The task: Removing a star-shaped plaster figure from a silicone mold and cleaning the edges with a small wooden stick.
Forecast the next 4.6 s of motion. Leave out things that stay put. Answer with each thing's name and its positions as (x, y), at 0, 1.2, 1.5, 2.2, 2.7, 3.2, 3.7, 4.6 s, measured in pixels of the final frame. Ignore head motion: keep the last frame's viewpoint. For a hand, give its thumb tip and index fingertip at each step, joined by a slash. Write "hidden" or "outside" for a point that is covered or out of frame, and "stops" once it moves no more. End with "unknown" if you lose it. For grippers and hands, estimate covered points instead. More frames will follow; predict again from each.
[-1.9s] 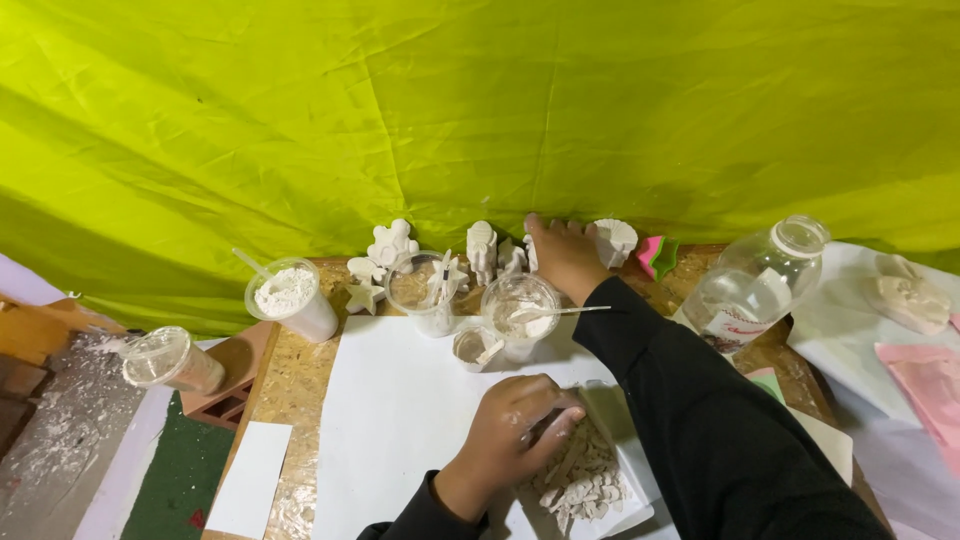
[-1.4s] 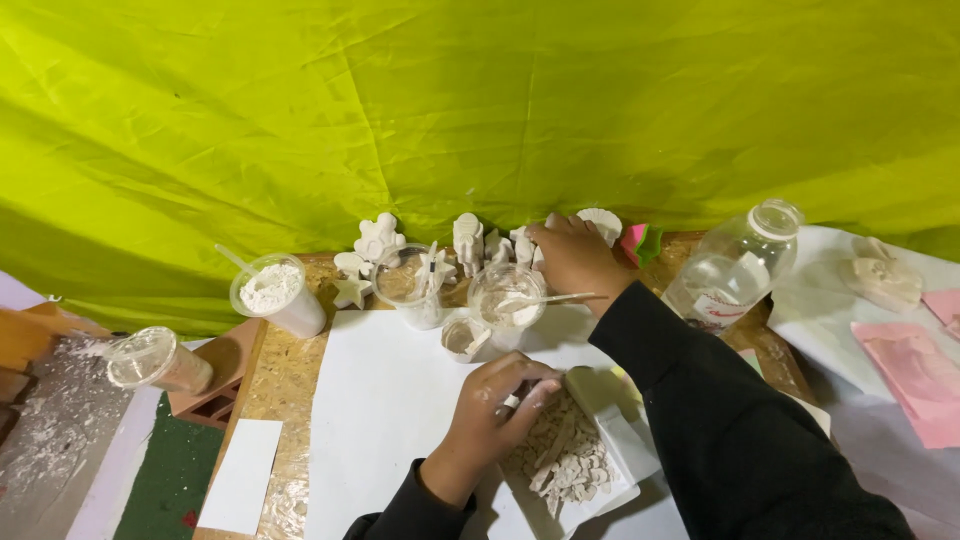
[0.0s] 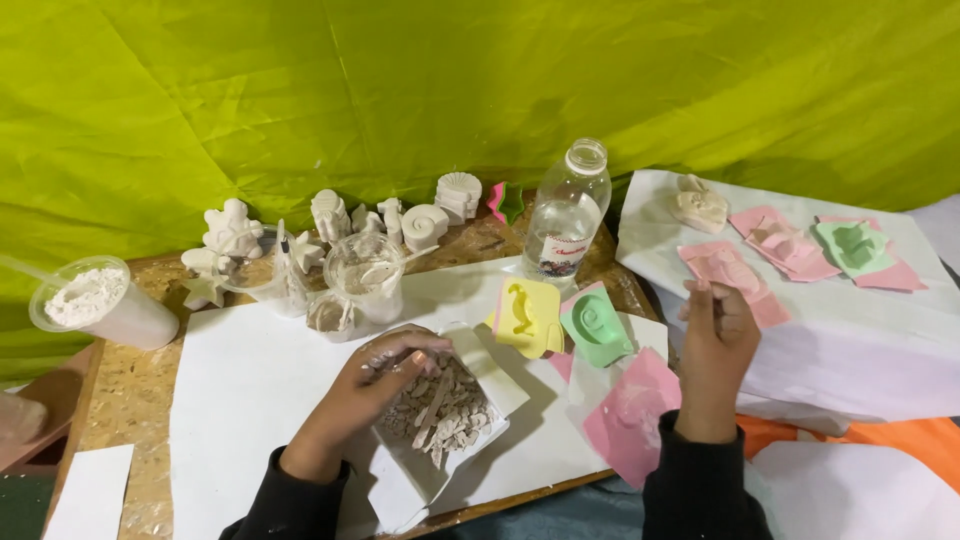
pink silicone star mold: (777, 240) (777, 240) (781, 235) (802, 291) (833, 311) (691, 303) (413, 387) (420, 391)
pink paper sheet with star-shaped stain: (802, 262) (804, 251) (798, 249) (818, 313) (861, 323) (729, 321) (455, 338) (457, 338)
left hand: (425, 359)/(448, 346) (415, 352)/(433, 341) (414, 351)/(433, 341) (411, 349)/(428, 340) (411, 347)/(427, 341) (443, 388)/(479, 347) (390, 326)/(473, 342) (413, 340)/(476, 362)
right hand: (702, 287)/(688, 286) (796, 277)/(798, 258) (809, 268)/(797, 290) (863, 317)/(864, 342) (854, 340)/(866, 351) (714, 354)/(722, 372) (461, 427)/(463, 423) (476, 409)/(496, 389)

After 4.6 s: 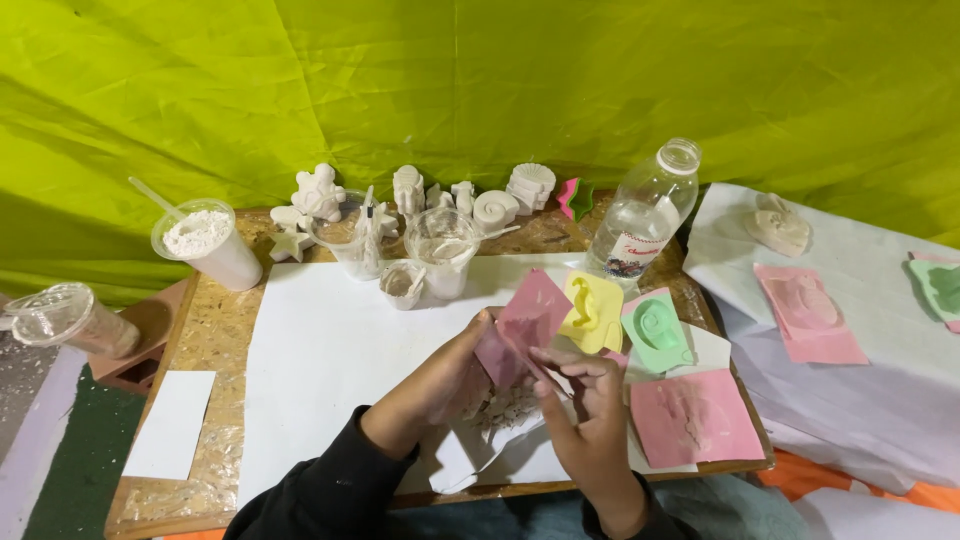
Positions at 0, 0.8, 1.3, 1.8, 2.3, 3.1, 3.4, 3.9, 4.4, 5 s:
pink silicone star mold: (497, 357) (537, 339) (518, 333) (510, 318) (512, 332) (507, 325) (500, 327) (495, 316) (493, 318) (493, 325)
pink paper sheet with star-shaped stain: (533, 315) (567, 348) (563, 353) (552, 368) (557, 376) (695, 393) (673, 401) (672, 385) stops
left hand: (488, 312)/(542, 343) (524, 351)/(526, 351) (513, 335)/(520, 325) (476, 302)/(478, 315) (508, 331)/(502, 332) (498, 316)/(485, 299) (497, 317)/(483, 296) (474, 292)/(484, 284) (480, 291)/(484, 305) (475, 296)/(480, 309)
right hand: (540, 387)/(562, 371) (568, 359)/(555, 340) (560, 362)/(555, 339) (581, 385)/(583, 407) (603, 380)/(591, 344) (739, 379)/(742, 375) (713, 371)/(745, 342) (522, 283)/(530, 254) (499, 300)/(505, 306) (504, 308)/(516, 311)

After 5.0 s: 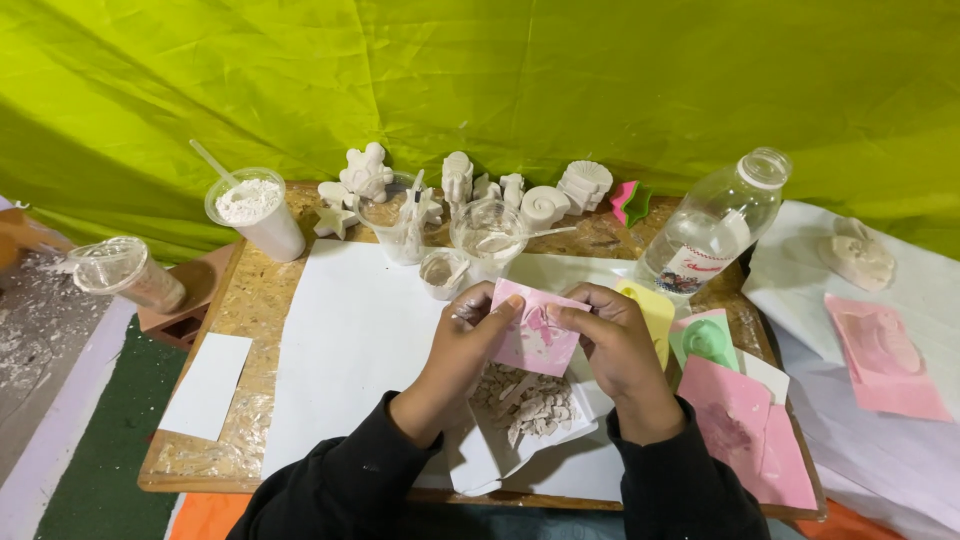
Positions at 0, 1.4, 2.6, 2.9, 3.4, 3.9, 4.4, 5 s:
pink silicone star mold: (535, 328) (532, 331) (544, 313) (541, 310) (559, 294) (552, 289) stops
star-shaped plaster figure: (535, 328) (532, 337) (547, 321) (544, 321) (563, 297) (557, 291) (549, 291) (550, 296)
left hand: (521, 297)/(524, 311) (510, 289)/(513, 305) (508, 293)/(515, 299) (507, 294)/(517, 301) (510, 291)/(520, 286) (547, 315)/(542, 296) (537, 314)/(527, 312) (538, 320)/(528, 312)
right hand: (549, 312)/(560, 317) (559, 299)/(558, 309) (577, 283)/(569, 292) (576, 285)/(569, 292) (600, 269)/(593, 278) (604, 273)/(604, 292) (595, 280)/(593, 290) (599, 279)/(598, 286)

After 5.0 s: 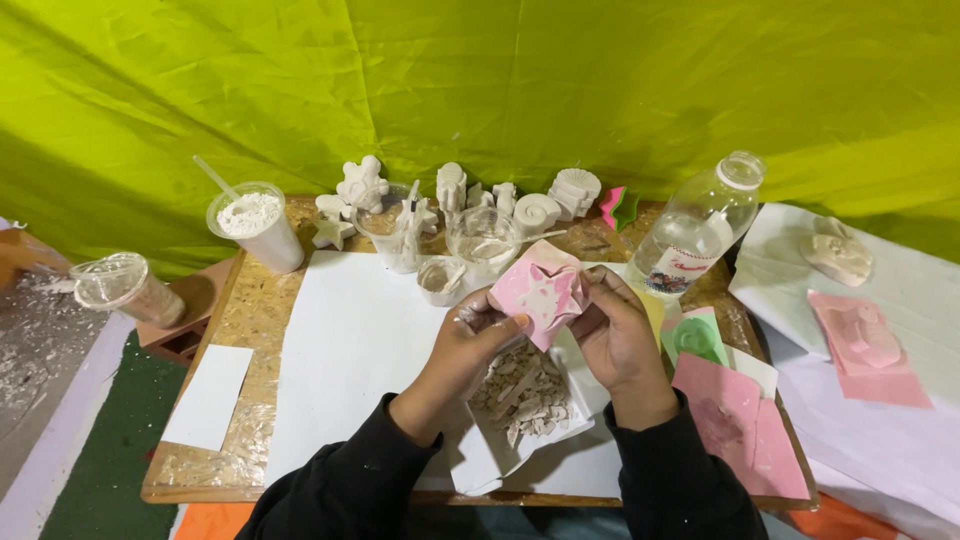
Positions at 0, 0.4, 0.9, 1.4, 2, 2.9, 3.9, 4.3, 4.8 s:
pink silicone star mold: (540, 293) (539, 293) (536, 290) (539, 292) (539, 296) (530, 291) (577, 289) (554, 326) (549, 317)
star-shaped plaster figure: (543, 297) (544, 296) (541, 296) (545, 299) (545, 305) (534, 323) (499, 329) (482, 321) (472, 317)
left hand: (531, 320)/(522, 313) (525, 319)/(520, 312) (518, 311)/(510, 311) (537, 309)/(526, 316) (509, 294)/(510, 306) (482, 281)/(543, 300) (473, 275)/(522, 301) (448, 271)/(498, 293) (436, 269)/(485, 290)
right hand: (589, 281)/(589, 288) (591, 279)/(590, 289) (585, 281)/(585, 290) (576, 282)/(578, 283) (577, 282)/(578, 288) (538, 310)/(544, 301) (628, 272)/(628, 273) (597, 276)/(581, 291) (546, 328)/(570, 267)

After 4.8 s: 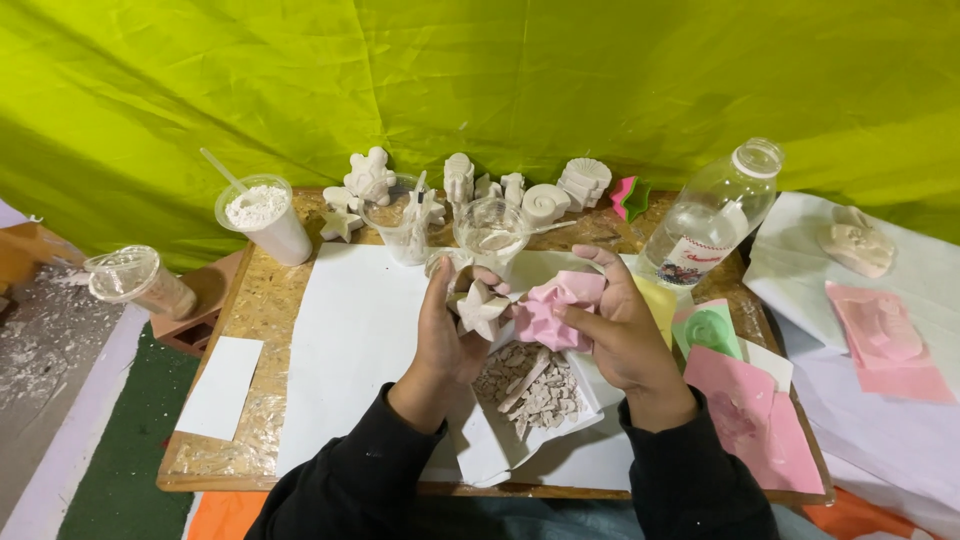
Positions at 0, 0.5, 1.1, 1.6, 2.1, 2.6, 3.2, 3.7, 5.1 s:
pink silicone star mold: (558, 310) (559, 307) (723, 376) (713, 394) (705, 394) (714, 402) stops
star-shaped plaster figure: (480, 310) (479, 312) (483, 305) (484, 305) (484, 306) (501, 316) stops
left hand: (444, 262)/(493, 282) (442, 259)/(493, 282) (461, 262)/(492, 277) (465, 265)/(497, 279) (467, 265)/(497, 279) (501, 285)/(517, 288) (505, 280)/(508, 288) (501, 279)/(503, 287) (501, 281)/(500, 285)
right hand: (555, 321)/(579, 259) (563, 309)/(591, 247) (737, 369)/(742, 336) (721, 378)/(740, 340) (714, 353)/(727, 342) (593, 358)/(598, 334) (522, 397)/(519, 392) (516, 397)/(514, 381) (526, 360)/(510, 361)

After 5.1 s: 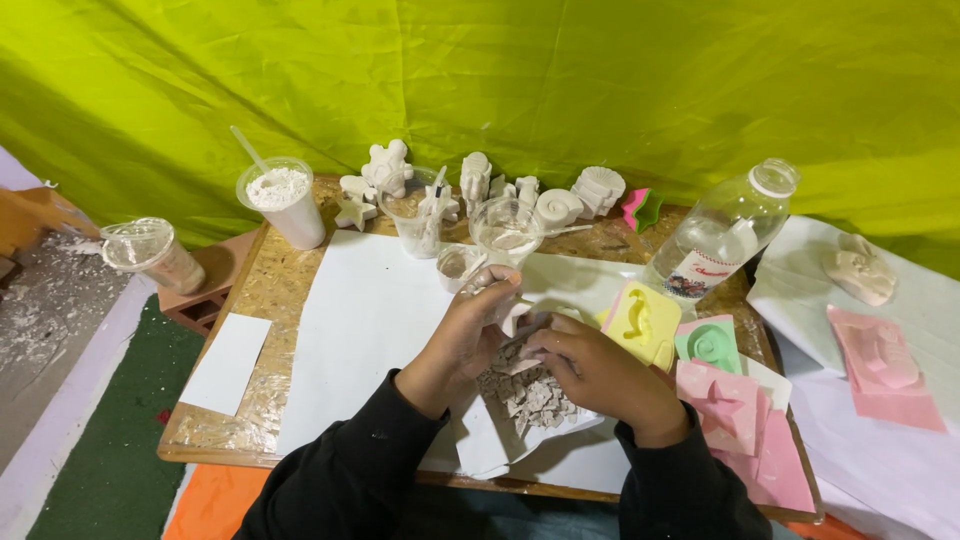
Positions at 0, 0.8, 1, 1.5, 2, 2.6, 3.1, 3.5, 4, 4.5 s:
small wooden stick: (523, 364) (547, 360) (550, 360) (557, 364) (564, 356) (573, 368) (564, 371) (558, 373) (573, 347) (568, 314)
left hand: (515, 278)/(513, 283) (527, 288)/(526, 288) (530, 295)/(531, 294) (528, 291)/(530, 289) (524, 290)/(526, 291) (548, 324)/(544, 309) (553, 333)/(548, 313) (557, 322)/(545, 271) (500, 271)/(556, 288) (503, 269)/(555, 300)
right hand: (535, 357)/(519, 357) (528, 338)/(534, 338) (529, 334)/(534, 339) (532, 342)/(530, 337) (553, 314)/(540, 321) (544, 318)/(527, 331) (557, 315)/(543, 333) (546, 347)/(551, 318) (522, 350)/(545, 303) (562, 315)/(570, 309)

